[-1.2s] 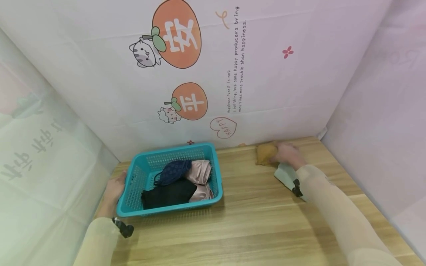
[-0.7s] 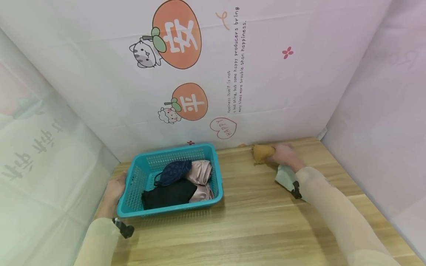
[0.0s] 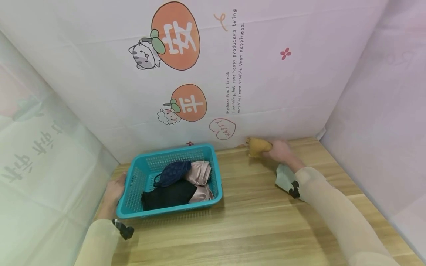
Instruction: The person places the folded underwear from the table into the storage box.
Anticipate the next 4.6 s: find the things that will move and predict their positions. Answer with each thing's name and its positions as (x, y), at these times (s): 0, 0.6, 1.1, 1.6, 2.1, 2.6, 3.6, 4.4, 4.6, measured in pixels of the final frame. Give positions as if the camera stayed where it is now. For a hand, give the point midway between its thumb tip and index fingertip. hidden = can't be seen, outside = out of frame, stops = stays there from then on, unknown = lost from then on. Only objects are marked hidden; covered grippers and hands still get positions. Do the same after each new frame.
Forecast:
mustard yellow folded bra: (260, 147) (256, 145) (251, 143) (245, 143) (237, 142) (229, 143) (208, 145) (191, 149) (188, 149)
right hand: (268, 152) (264, 151) (258, 149) (252, 148) (244, 147) (236, 148) (215, 149) (200, 151) (196, 151)

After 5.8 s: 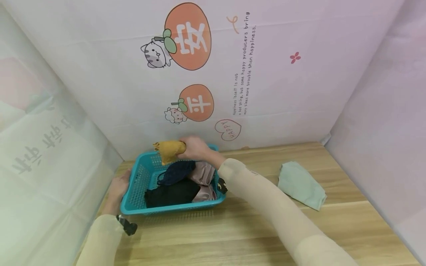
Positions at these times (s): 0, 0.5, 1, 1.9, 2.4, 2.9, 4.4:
mustard yellow folded bra: (171, 151) (165, 154) (156, 158) (159, 178) stops
right hand: (182, 153) (176, 155) (167, 159) (161, 159) (168, 159) (174, 157) (204, 151)

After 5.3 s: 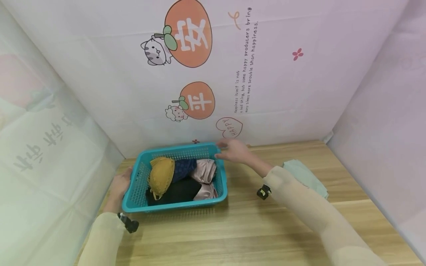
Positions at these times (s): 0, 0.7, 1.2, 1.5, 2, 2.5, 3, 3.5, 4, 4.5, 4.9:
right hand: (219, 150) (231, 152) (247, 153) (255, 154) (264, 156) (274, 157) (289, 161) (298, 166) (305, 171) (306, 179) (306, 181)

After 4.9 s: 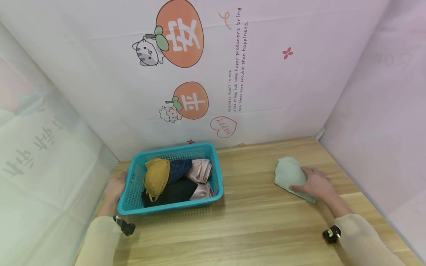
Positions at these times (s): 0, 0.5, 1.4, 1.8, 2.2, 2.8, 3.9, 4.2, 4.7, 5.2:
mint green folded bra: (296, 179) (295, 179) (289, 172) (285, 170) (282, 171) (275, 172) (265, 167) (259, 165) (245, 162) (232, 161)
right hand: (300, 177) (300, 178) (296, 176) (294, 172) (288, 171) (281, 174) (274, 171) (268, 168) (256, 167) (242, 165)

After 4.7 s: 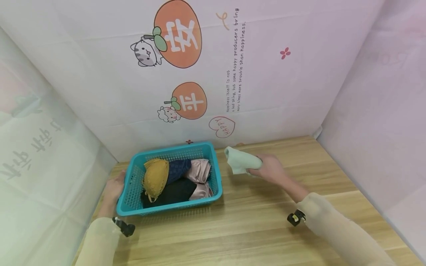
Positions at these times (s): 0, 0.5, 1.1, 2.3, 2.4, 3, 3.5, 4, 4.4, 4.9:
mint green folded bra: (244, 161) (232, 161) (211, 163) (177, 174) (174, 175) (160, 181) (151, 184) (148, 189) (149, 189) (152, 190)
right hand: (254, 166) (241, 165) (221, 166) (189, 175) (187, 176) (174, 181) (165, 185) (154, 191) (156, 190) (163, 190)

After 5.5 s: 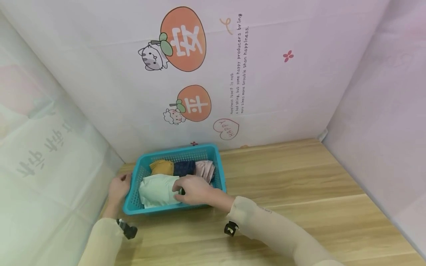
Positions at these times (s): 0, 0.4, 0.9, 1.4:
left hand: (133, 173) (136, 174) (156, 165) (165, 155)
right hand: (177, 194) (196, 189) (232, 176) (263, 151)

